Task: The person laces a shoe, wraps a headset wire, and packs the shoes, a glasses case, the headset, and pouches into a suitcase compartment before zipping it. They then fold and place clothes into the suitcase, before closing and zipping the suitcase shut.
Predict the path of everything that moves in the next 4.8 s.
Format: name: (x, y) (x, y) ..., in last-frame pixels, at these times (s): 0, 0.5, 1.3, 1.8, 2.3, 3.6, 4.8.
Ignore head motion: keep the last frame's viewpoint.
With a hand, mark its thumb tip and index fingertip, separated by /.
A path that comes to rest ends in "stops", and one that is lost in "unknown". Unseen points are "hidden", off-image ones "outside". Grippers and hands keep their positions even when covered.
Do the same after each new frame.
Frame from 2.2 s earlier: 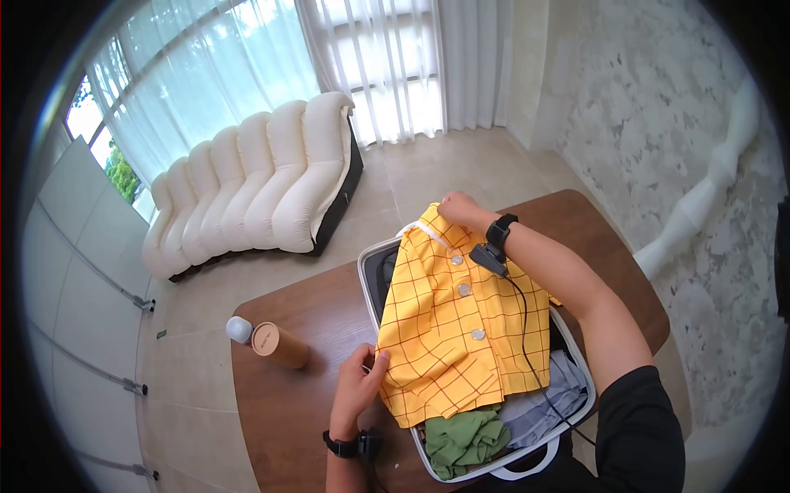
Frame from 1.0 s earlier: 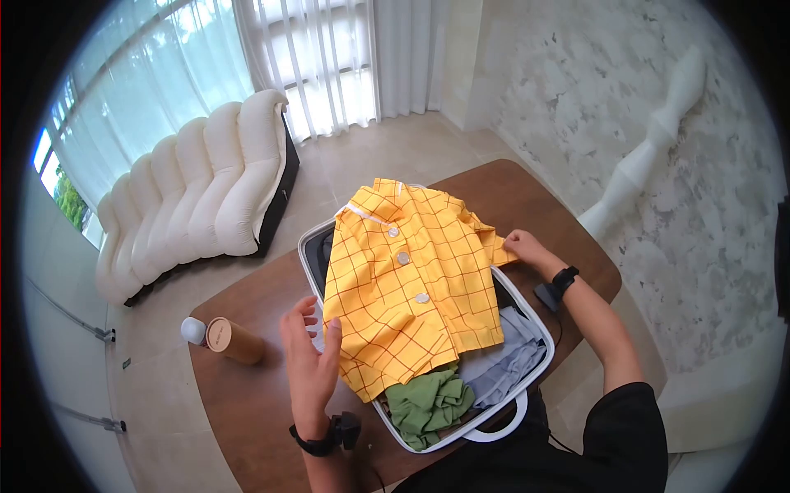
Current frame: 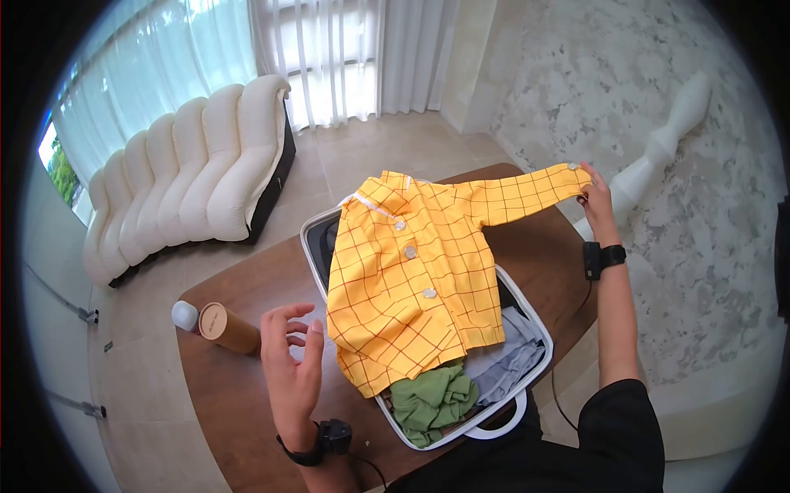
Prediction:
left hand: (314, 324)/(306, 311) (322, 324)/(315, 314) (416, 369)/(401, 348) (419, 369)/(407, 356) (377, 355)/(362, 348) (351, 343)/(329, 330) (326, 312)/(315, 319)
right hand: (581, 188)/(577, 162) (522, 182)/(493, 149) (461, 337)/(451, 320) (455, 337)/(462, 329) (496, 321)/(500, 317) (501, 296)/(500, 292) (470, 219)/(471, 215)

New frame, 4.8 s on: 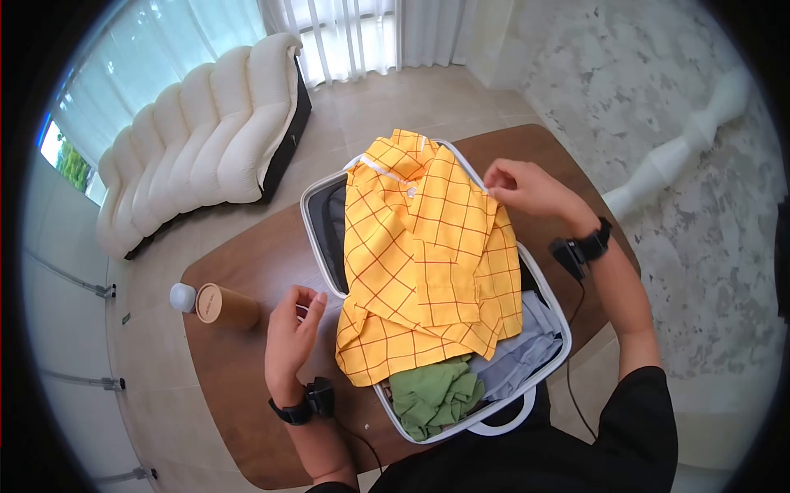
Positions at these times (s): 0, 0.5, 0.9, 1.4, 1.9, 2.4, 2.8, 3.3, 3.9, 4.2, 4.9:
yellow checked shirt: (428, 261) (427, 254) (430, 254) (425, 242) (440, 271) (437, 295) (443, 284) (446, 271) (439, 248) (434, 249) (433, 242)
left hand: (325, 298)/(315, 302) (367, 182)/(346, 180) (369, 170)/(369, 171) (342, 147)/(346, 146) (343, 209)/(344, 200) (364, 341)/(369, 320) (396, 338)/(407, 321) (406, 318)/(407, 311) (454, 285)/(468, 231) (453, 289)/(449, 236) (435, 281)/(419, 235)
right hand: (495, 192)/(496, 187) (443, 156)/(435, 146) (443, 159)/(431, 147) (446, 137)/(435, 121) (493, 201)/(490, 186) (498, 319)/(493, 317) (497, 309)/(494, 305) (520, 267)/(518, 257) (502, 196)/(502, 192) (504, 196)/(511, 206) (482, 184)/(487, 180)

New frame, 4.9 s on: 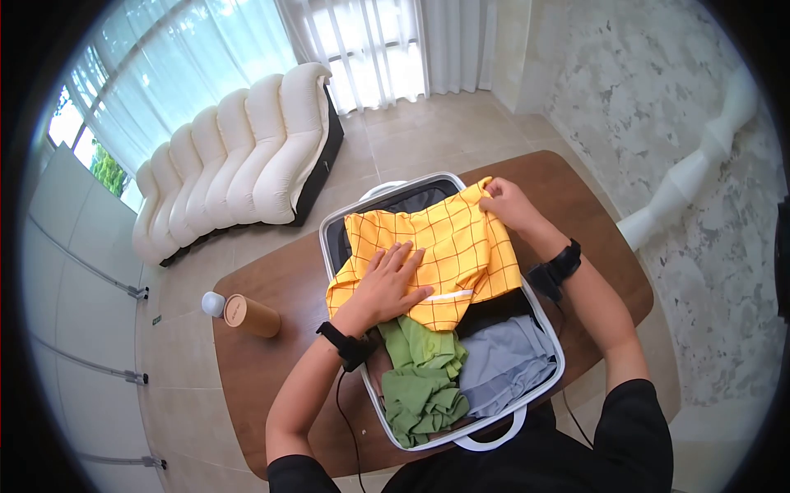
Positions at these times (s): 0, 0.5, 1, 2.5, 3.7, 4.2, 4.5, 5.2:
yellow checked shirt: (431, 256) (384, 256) (364, 262) (353, 291) (358, 290) (353, 305) (351, 310) (325, 268)
left hand: (430, 291)/(419, 250) (411, 296)/(394, 298) (323, 301)/(327, 306) (386, 309)/(334, 233) (364, 295)/(322, 242) (355, 292)/(344, 268) (347, 298)/(334, 271) (309, 264)/(296, 250)
right hand: (477, 203)/(484, 199) (361, 190)/(369, 185) (388, 216)/(394, 212) (358, 269)/(355, 255) (359, 286)/(347, 262) (350, 278)/(339, 246) (358, 310)/(339, 269) (358, 233)/(366, 203)

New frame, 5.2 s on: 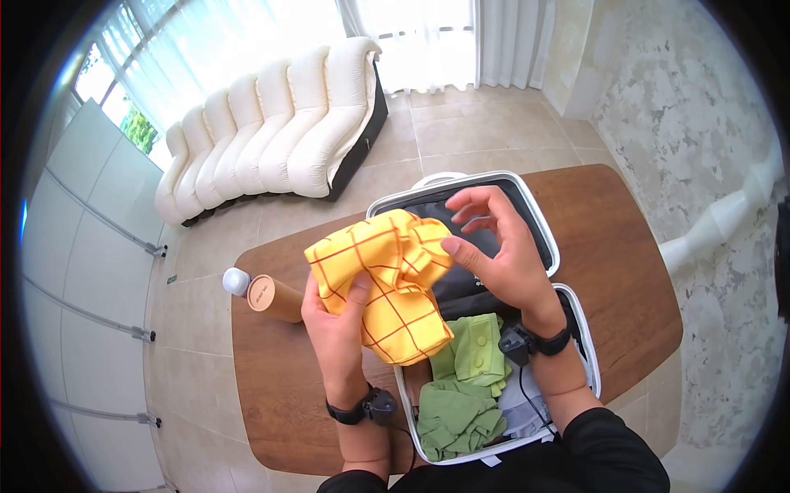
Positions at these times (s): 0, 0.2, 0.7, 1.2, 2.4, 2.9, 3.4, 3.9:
yellow checked shirt: (385, 281) (386, 280) (396, 275) (393, 269) (399, 278) (402, 293) (397, 291) (412, 271)
left hand: (367, 275)/(350, 253) (362, 271)/(344, 253) (385, 276)/(360, 262) (380, 277)/(349, 270) (395, 282)/(356, 266) (400, 296)/(370, 275) (385, 283)/(357, 274) (399, 283)/(368, 254)
right hand: (438, 251)/(447, 214) (419, 281)/(431, 233) (415, 270)/(420, 229) (421, 249)/(442, 205) (419, 269)/(426, 257) (414, 272)/(427, 236) (404, 271)/(401, 254) (417, 254)/(428, 231)

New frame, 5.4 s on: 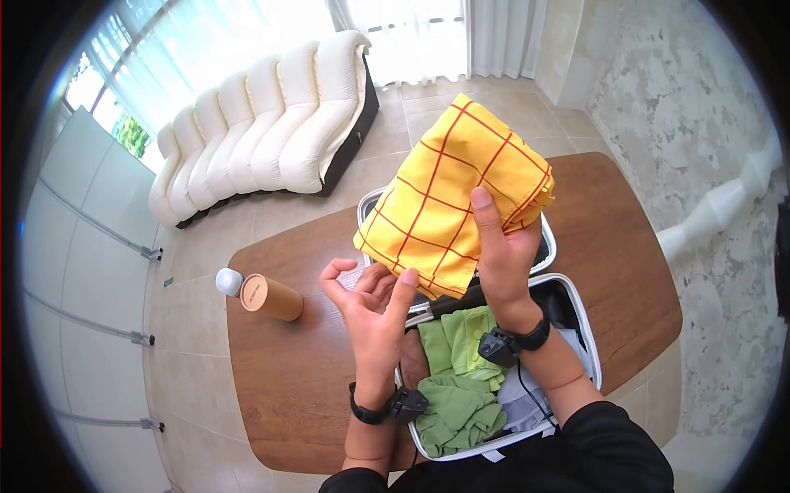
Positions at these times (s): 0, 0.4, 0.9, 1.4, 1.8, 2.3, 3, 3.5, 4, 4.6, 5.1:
yellow checked shirt: (452, 197) (459, 195) (457, 197) (448, 201) (433, 211) (436, 217) (573, 311) (530, 321) (530, 317) (521, 318) (520, 320)
left hand: (411, 275)/(357, 247) (439, 287)/(423, 270) (423, 277)/(412, 246) (426, 284)/(402, 266) (382, 295)/(331, 244) (405, 304)/(396, 275) (378, 349)/(381, 339) (384, 339)/(387, 332) (412, 327)/(412, 323) (457, 385)/(458, 372) (458, 427)/(457, 388)
right hand: (472, 192)/(487, 166) (486, 191)/(498, 164) (480, 198)/(492, 170) (484, 187)/(481, 163) (459, 197)/(457, 171) (462, 197)/(460, 166) (578, 312)/(550, 292) (527, 326)/(517, 312) (543, 372)/(539, 331) (534, 351)/(541, 305) (531, 345)/(538, 305)

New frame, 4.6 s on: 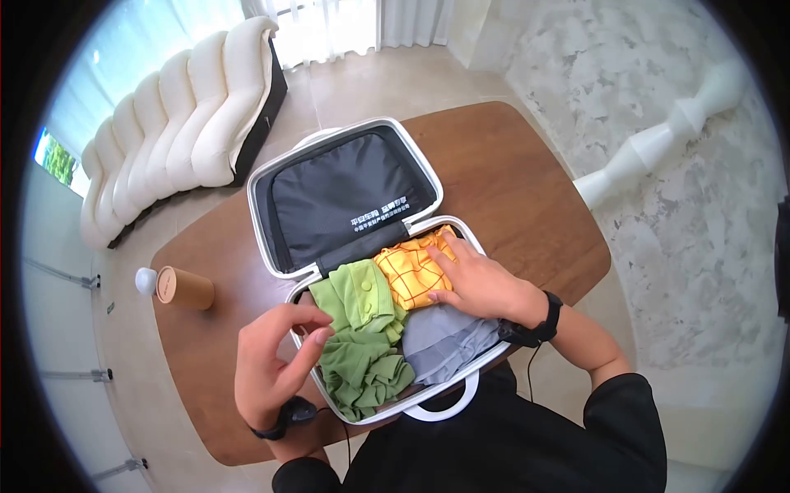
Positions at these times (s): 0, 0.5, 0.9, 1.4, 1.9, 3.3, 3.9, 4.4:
dark green garment: (363, 372) (363, 369) (366, 374) (398, 377) (450, 324) stops
left hand: (325, 335)/(323, 321) (362, 385)/(350, 344) (370, 391)/(356, 341) (392, 384)/(369, 342) (449, 343)/(440, 297) (441, 358)/(458, 326) (427, 400)/(414, 375) (407, 401)/(396, 378)
right hand: (431, 299)/(432, 251) (427, 292)/(429, 252) (400, 385)/(398, 342) (430, 384)/(422, 335) (488, 315)/(489, 282) (468, 191)/(460, 179) (407, 157)/(403, 154) (393, 130)/(390, 133)

